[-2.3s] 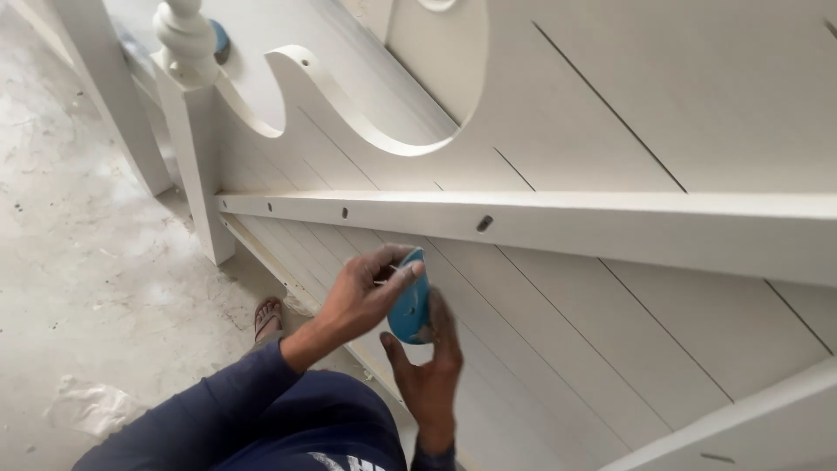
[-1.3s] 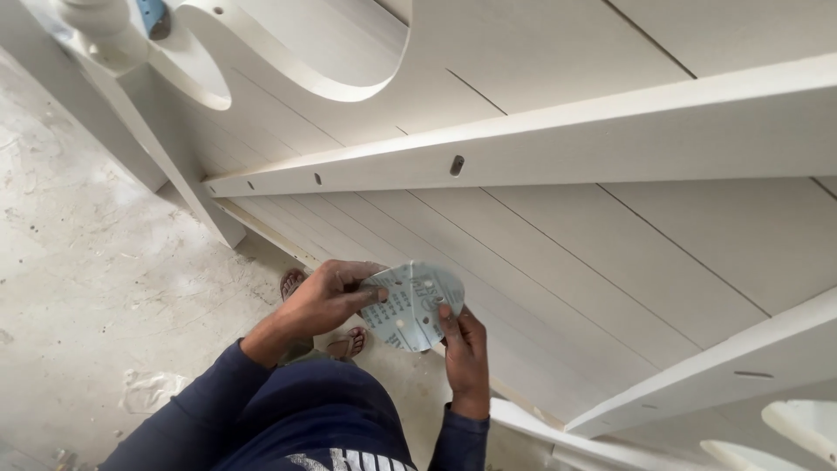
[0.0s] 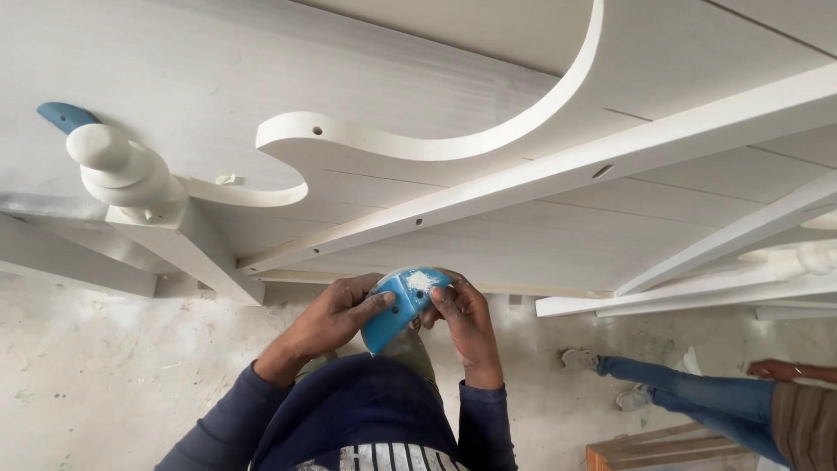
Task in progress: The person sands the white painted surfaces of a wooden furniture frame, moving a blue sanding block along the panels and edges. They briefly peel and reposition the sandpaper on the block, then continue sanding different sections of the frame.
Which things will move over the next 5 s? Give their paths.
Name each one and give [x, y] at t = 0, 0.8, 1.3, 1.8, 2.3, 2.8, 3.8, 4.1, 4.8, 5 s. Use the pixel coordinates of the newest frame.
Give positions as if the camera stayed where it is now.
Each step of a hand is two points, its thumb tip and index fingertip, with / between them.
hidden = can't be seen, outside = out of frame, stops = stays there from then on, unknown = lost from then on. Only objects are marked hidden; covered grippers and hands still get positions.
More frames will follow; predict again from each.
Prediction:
folded blue sandpaper disc: [403, 305] [387, 301] [391, 302] [390, 306] [404, 290] [414, 289] [442, 314] [440, 314] [436, 299] [436, 291]
left hand: [389, 295]/[400, 297] [379, 289]/[391, 287] [381, 293]/[391, 297] [380, 294]/[391, 289] [391, 278]/[397, 278] [399, 276]/[403, 278] [439, 305]/[442, 296] [435, 304]/[436, 295] [425, 289]/[426, 275] [423, 282]/[423, 266]
right hand: [434, 291]/[426, 280] [418, 286]/[415, 290] [423, 292]/[419, 301] [437, 284]/[428, 310] [411, 294]/[408, 313] [418, 297]/[405, 311] [445, 322]/[429, 338] [440, 327]/[429, 346] [423, 321]/[406, 344] [412, 322]/[399, 350]

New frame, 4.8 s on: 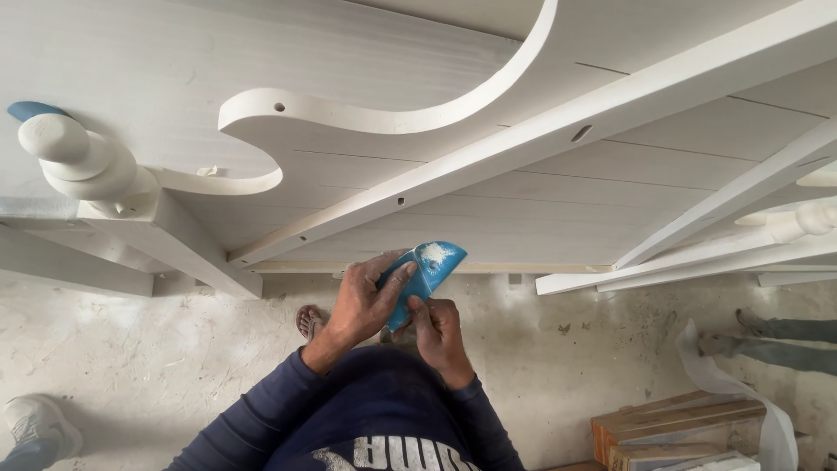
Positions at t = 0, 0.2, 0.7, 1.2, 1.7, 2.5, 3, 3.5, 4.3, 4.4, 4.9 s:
folded blue sandpaper disc: [422, 277] [421, 269] [411, 291] [390, 295] [367, 295] [365, 290] [350, 257] [337, 253] [353, 257] [356, 252] [354, 205]
left hand: [410, 268]/[410, 255] [407, 261]/[406, 246] [401, 279]/[411, 266] [378, 282]/[389, 269] [357, 278]/[368, 271] [371, 266]/[375, 263] [345, 244]/[348, 235] [320, 249]/[320, 252] [336, 226]/[341, 227] [327, 217]/[331, 218] [311, 180]/[321, 182]
right hand: [411, 301]/[396, 326] [400, 303]/[390, 332] [437, 280]/[418, 300] [434, 271]/[422, 298] [412, 263]/[412, 294] [385, 263]/[389, 282] [352, 262]/[360, 284] [357, 273]/[382, 288] [373, 284]/[403, 301] [390, 265]/[409, 292] [415, 252]/[433, 270]

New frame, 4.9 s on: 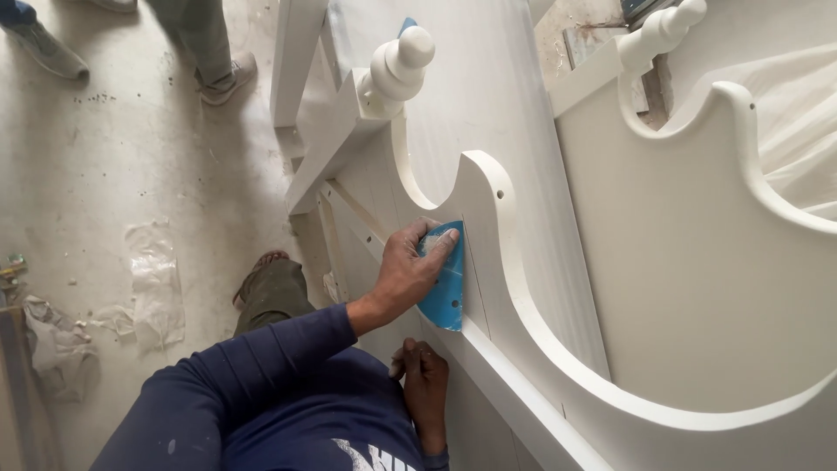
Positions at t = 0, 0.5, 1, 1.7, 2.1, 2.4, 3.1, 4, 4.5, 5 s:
folded blue sandpaper disc: [442, 276] [449, 272] [458, 269] [467, 372] [446, 348] [421, 272] [437, 378] [411, 282] [432, 270] [421, 261]
left hand: [453, 235]/[451, 240] [455, 230]/[452, 243] [461, 227]/[454, 239] [495, 334]/[481, 335] [485, 325]/[482, 315] [461, 252]/[461, 252] [475, 340]/[471, 335] [440, 251]/[437, 252] [451, 272]/[457, 260] [431, 266]/[435, 251]
right hand: [409, 340]/[395, 362] [410, 346]/[400, 366] [407, 344]/[399, 362] [395, 348]/[393, 330] [381, 330]/[379, 336] [389, 332]/[385, 344] [384, 330]/[385, 335] [384, 339]/[380, 352] [394, 332]/[387, 334] [368, 316]/[433, 272]

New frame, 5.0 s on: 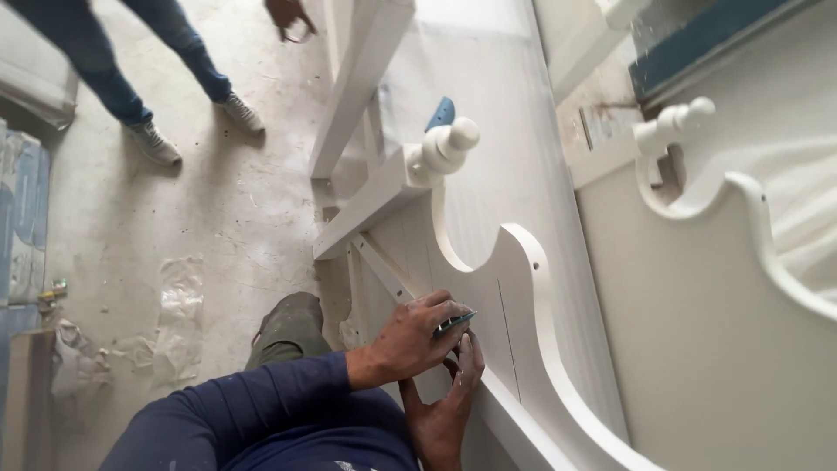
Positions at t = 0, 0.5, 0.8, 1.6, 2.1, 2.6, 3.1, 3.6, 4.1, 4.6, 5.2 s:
folded blue sandpaper disc: [454, 322] [445, 328] [419, 292] [375, 285] [369, 294] [464, 335] [490, 304] [488, 294] [482, 286] [481, 303] [477, 330]
left hand: [463, 328]/[467, 314] [438, 339]/[453, 308] [397, 266]/[413, 254] [344, 247]/[372, 241] [332, 288]/[377, 270] [339, 283]/[366, 279] [335, 240]/[348, 240] [348, 246]/[358, 245] [438, 252]/[450, 248] [478, 259]/[471, 284] [483, 260]/[460, 287]
right hand: [398, 370]/[465, 334] [433, 333]/[466, 319] [438, 299]/[453, 299] [411, 284]/[412, 289] [392, 280]/[398, 289] [463, 316]/[475, 324] [486, 295]/[496, 304] [487, 283]/[495, 288] [476, 277]/[486, 282] [471, 290]/[482, 297] [489, 380]/[493, 394]

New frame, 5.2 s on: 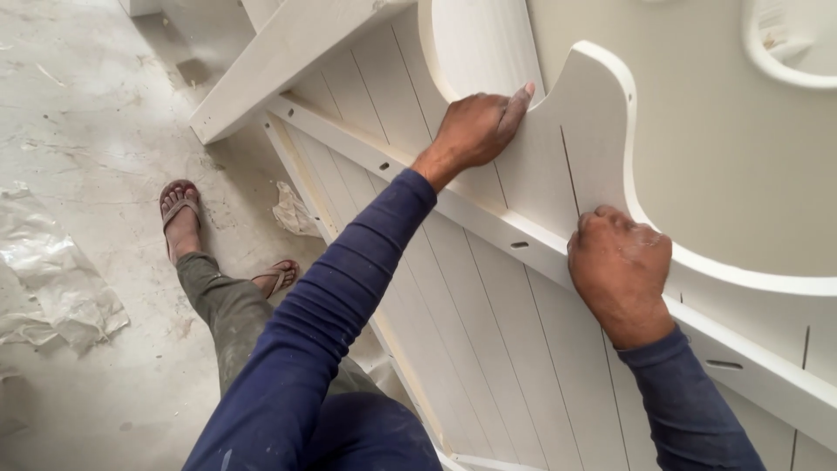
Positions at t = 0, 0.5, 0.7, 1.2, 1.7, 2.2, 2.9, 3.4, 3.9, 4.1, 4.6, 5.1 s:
folded blue sandpaper disc: [575, 184] [575, 211] [579, 214] [589, 223] [593, 233] [597, 245] [587, 298] [460, 296] [454, 247] [443, 209] [460, 201] [465, 205]
left hand: [529, 94]/[497, 140] [518, 86]/[500, 134] [514, 71]/[494, 126] [520, 70]/[496, 123] [522, 68]/[494, 123] [524, 71]/[500, 124] [521, 72]/[493, 125] [516, 78]/[499, 115] [470, 250]/[460, 226] [461, 205]/[453, 197] [476, 159]/[465, 159] [481, 159]/[468, 161]
right hand: [586, 231]/[595, 242] [556, 133]/[570, 130] [581, 187]/[585, 194] [571, 131]/[578, 142] [592, 210]/[591, 218] [576, 149]/[583, 153] [570, 245]/[582, 245] [458, 249]/[461, 251] [473, 233]/[464, 230] [474, 237]/[455, 221] [454, 275]/[463, 257] [437, 296]/[444, 279]

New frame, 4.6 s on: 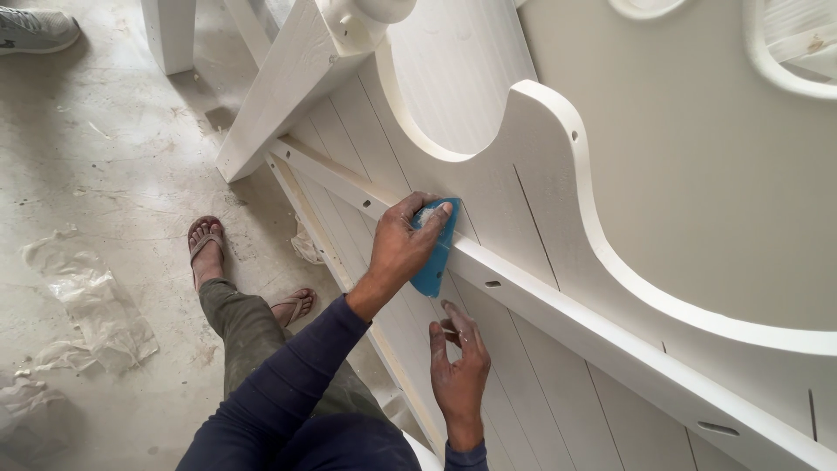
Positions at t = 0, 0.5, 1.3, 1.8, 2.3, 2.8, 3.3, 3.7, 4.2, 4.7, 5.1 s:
folded blue sandpaper disc: [434, 247] [440, 251] [448, 296] [425, 256] [445, 293] [415, 254] [374, 178] [372, 146] [369, 135] [375, 144] [374, 144]
left hand: [447, 207]/[442, 205] [454, 206]/[446, 206] [472, 251]/[467, 253] [451, 223]/[447, 226] [464, 249]/[460, 251] [431, 207]/[426, 209] [367, 136]/[367, 138] [362, 105]/[364, 106] [360, 92]/[362, 96] [363, 98]/[363, 97] [366, 97]/[367, 99]
right hand: [431, 323]/[443, 303] [418, 343]/[427, 325] [400, 339]/[409, 323] [413, 347]/[419, 334] [401, 347]/[407, 333] [410, 352]/[416, 339] [421, 357]/[427, 344] [424, 363]/[429, 348] [420, 363]/[425, 350] [425, 363]/[431, 351] [424, 372]/[429, 358]

